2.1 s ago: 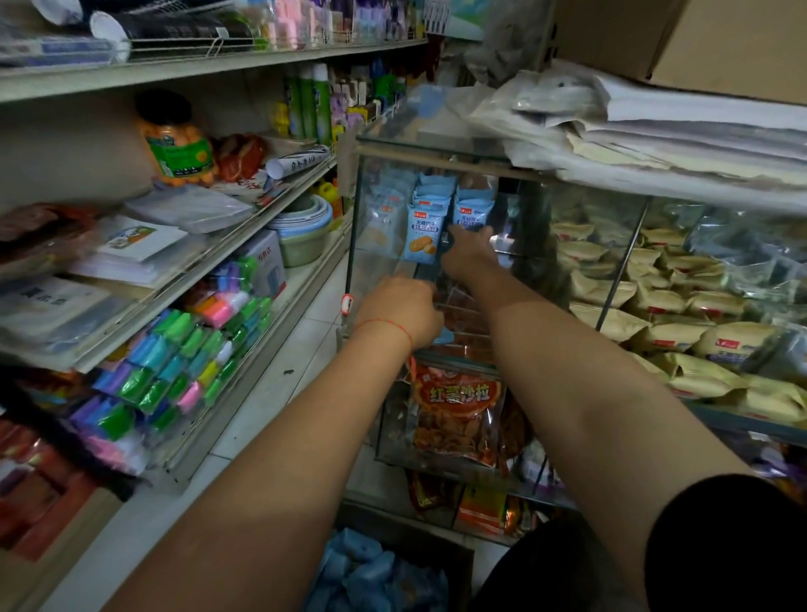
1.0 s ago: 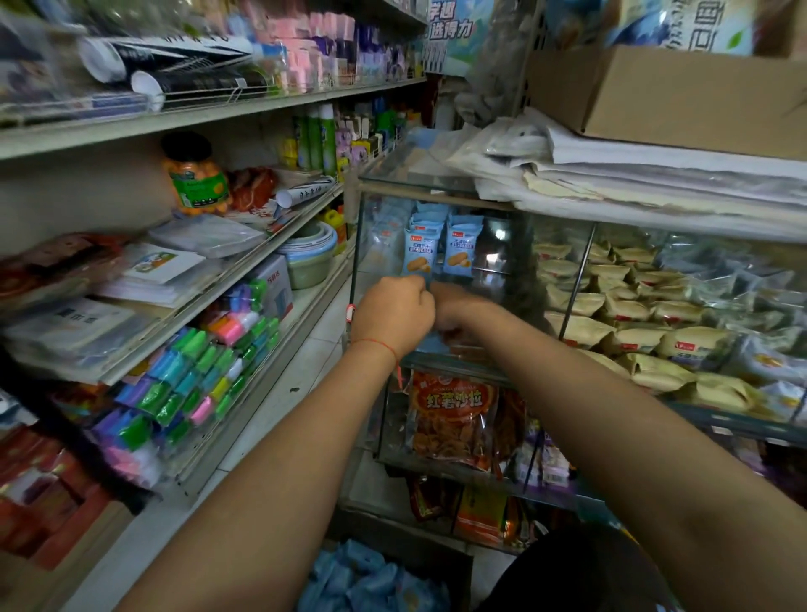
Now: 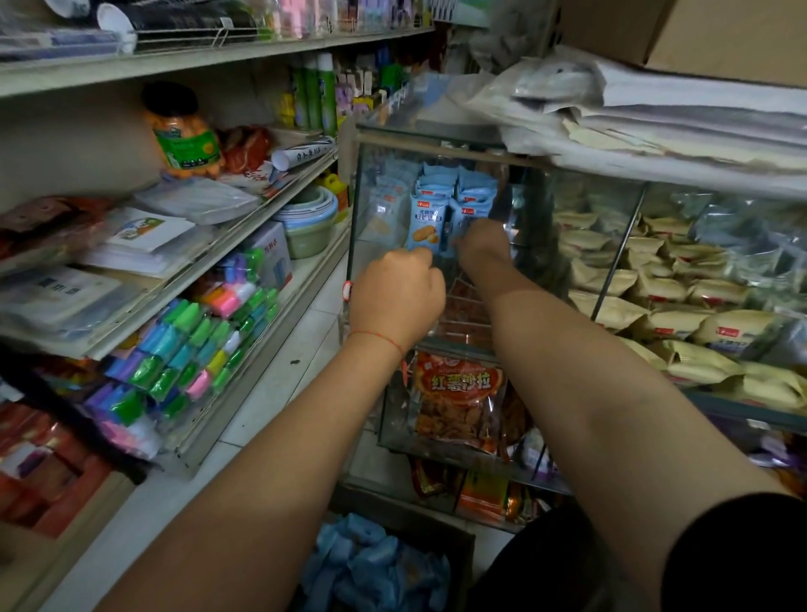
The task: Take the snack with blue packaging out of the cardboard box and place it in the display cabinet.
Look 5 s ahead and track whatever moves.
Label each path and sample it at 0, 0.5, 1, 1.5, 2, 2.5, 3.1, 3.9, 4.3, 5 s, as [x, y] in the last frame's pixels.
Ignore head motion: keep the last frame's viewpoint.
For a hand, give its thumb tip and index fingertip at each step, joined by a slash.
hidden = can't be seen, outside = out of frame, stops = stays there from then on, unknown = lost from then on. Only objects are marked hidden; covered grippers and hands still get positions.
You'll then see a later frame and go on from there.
blue snack packet: hidden hidden hidden hidden hidden [318, 564] [315, 566] [286, 440] [413, 263] [430, 259]
blue snack packet: hidden hidden hidden hidden hidden [367, 566] [361, 558] [355, 430] [454, 314] [526, 188]
left hand: [425, 262]/[421, 280] [427, 254]/[420, 272] [334, 507]/[331, 515] outside outside [333, 572]/[314, 565] [315, 556]/[310, 560] [255, 426]/[337, 396] [404, 219]/[444, 248] [433, 268]/[418, 257]
right hand: [462, 233]/[472, 235] [450, 215]/[465, 211] [365, 510]/[378, 508] outside/[392, 605] outside [368, 575]/[362, 567] [359, 577]/[359, 543] [376, 458]/[332, 401] [472, 334]/[415, 283] [498, 217]/[512, 203]

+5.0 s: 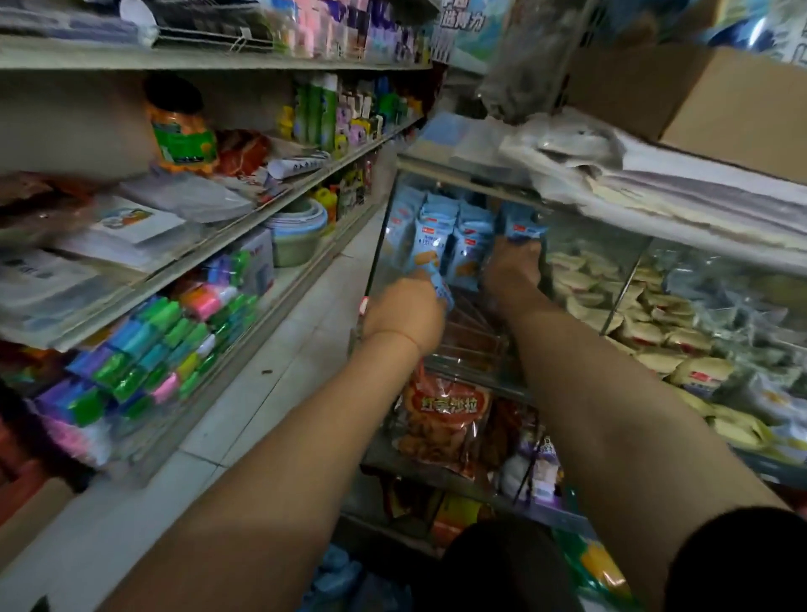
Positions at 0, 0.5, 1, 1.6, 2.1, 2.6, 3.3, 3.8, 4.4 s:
blue snack packet: [522, 230] [507, 254] [510, 249] [512, 249] [514, 247] [515, 248] [516, 251] [515, 249] [525, 248]
left hand: [438, 294]/[423, 283] [444, 292]/[421, 282] [447, 289]/[423, 286] [448, 288]/[425, 287] [445, 288]/[419, 288] [449, 285]/[421, 286] [452, 288]/[425, 288] [451, 288]/[422, 290] [437, 281]/[419, 266]
right hand: [495, 253]/[507, 242] [471, 285]/[486, 266] [471, 276]/[494, 248] [463, 278]/[489, 253] [460, 272]/[498, 242] [469, 274]/[491, 254] [461, 280]/[493, 253] [460, 282]/[486, 258] [466, 256]/[460, 259]

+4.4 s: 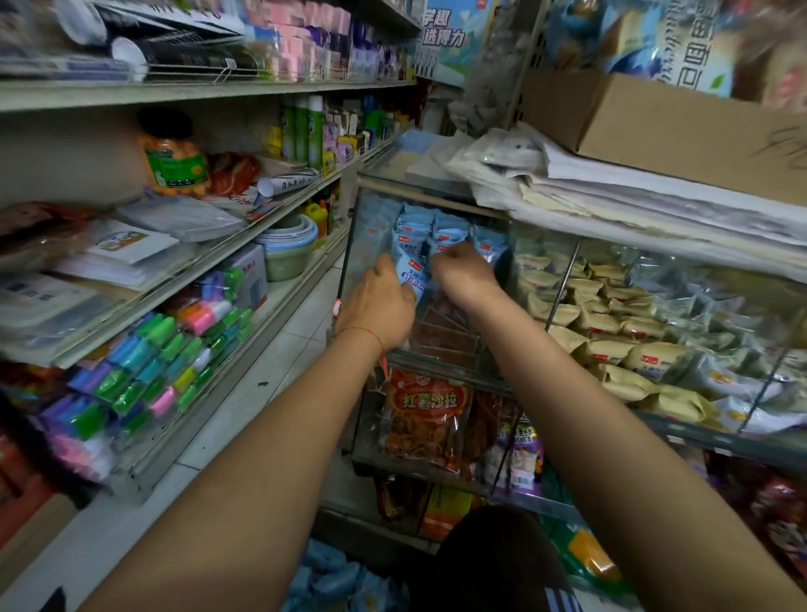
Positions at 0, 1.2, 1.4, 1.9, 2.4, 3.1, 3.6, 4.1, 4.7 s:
blue snack packet: [409, 274] [490, 256] [486, 257] [485, 252] [492, 265] stops
blue snack packet: hidden hidden hidden hidden hidden hidden outside [286, 581] [275, 565]
blue snack packet: hidden hidden hidden hidden hidden [364, 592] [364, 592] [361, 600] [312, 554]
left hand: [409, 281]/[393, 268] [408, 296]/[398, 301] [404, 294]/[395, 300] [403, 295]/[392, 307] [298, 459]/[301, 467] outside [280, 589]/[280, 593] [298, 571]/[295, 575] [279, 543]/[292, 552]
right hand: [435, 257]/[432, 260] [442, 268]/[469, 261] [445, 270]/[469, 261] [437, 271]/[467, 254] [335, 497]/[336, 472] unknown

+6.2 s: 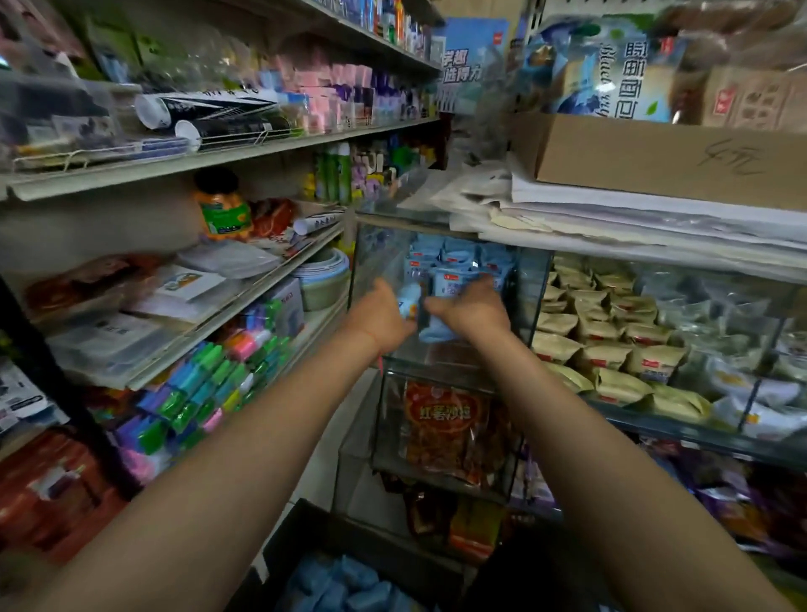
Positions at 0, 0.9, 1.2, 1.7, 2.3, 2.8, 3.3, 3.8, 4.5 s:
blue snack packet: [407, 302] [410, 315] [411, 312] [417, 319] [410, 289] [401, 301] [398, 307] [401, 303] [405, 289]
blue snack packet: [446, 298] [410, 280] [409, 278] [402, 276] stops
left hand: [417, 323]/[383, 294] [410, 321]/[392, 303] [408, 318]/[389, 298] [408, 299]/[393, 285] [407, 316]/[400, 323] [408, 313]/[401, 320] [407, 313]/[404, 320] [407, 314]/[400, 329] [408, 312]/[401, 322]
right hand: [421, 298]/[471, 282] [404, 299]/[416, 297] [405, 298]/[416, 291] [417, 311]/[407, 309] [396, 297]/[411, 298] [386, 311]/[401, 312] [389, 319]/[406, 316] [398, 320]/[422, 279] [393, 300]/[429, 291]

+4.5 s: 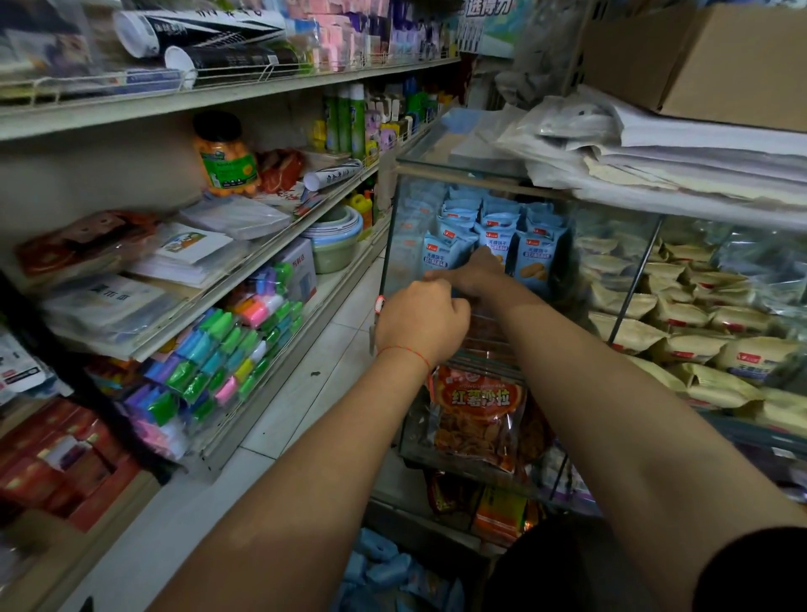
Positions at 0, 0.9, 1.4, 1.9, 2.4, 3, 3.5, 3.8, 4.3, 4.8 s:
blue snack packet: hidden hidden hidden [319, 588] [333, 601] [334, 569] [334, 586] [318, 568] [432, 314] [450, 266]
blue snack packet: hidden hidden hidden [352, 597] [358, 600] [383, 549] [432, 534] [421, 540] [496, 364] [513, 250]
left hand: [454, 289]/[441, 301] [457, 286]/[449, 296] [344, 561]/[332, 566] outside/[336, 594] outside/[344, 598] [343, 546]/[322, 565] [324, 581]/[329, 548] [306, 579]/[315, 560] [466, 338]/[453, 322] [459, 296]/[425, 276]
right hand: [427, 272]/[467, 260] [449, 272]/[485, 246] [375, 532]/[376, 517] outside/[361, 609] outside [391, 550]/[364, 550] [418, 556]/[414, 538] [433, 551]/[432, 540] [499, 336]/[490, 341] [508, 256]/[527, 249]

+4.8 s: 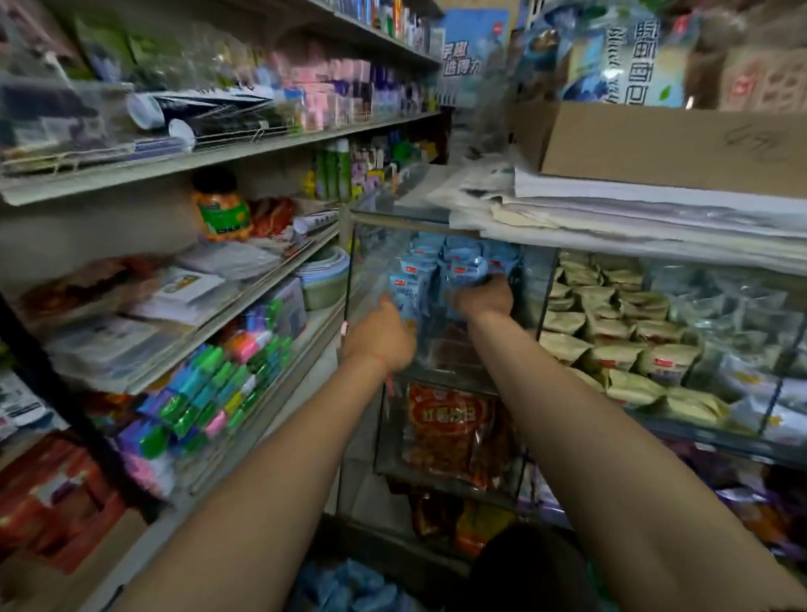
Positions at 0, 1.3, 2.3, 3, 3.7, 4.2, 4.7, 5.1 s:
blue snack packet: [464, 280] [446, 297] [441, 277] hidden hidden hidden hidden hidden
left hand: [413, 319]/[386, 304] [417, 328]/[406, 316] [374, 322]/[382, 321] outside outside [338, 574]/[341, 585] [318, 583]/[324, 596] [318, 591]/[321, 601]
right hand: [459, 285]/[476, 278] [432, 308]/[456, 298] [413, 307]/[422, 275] outside outside [367, 576]/[371, 581] outside/[383, 595] outside

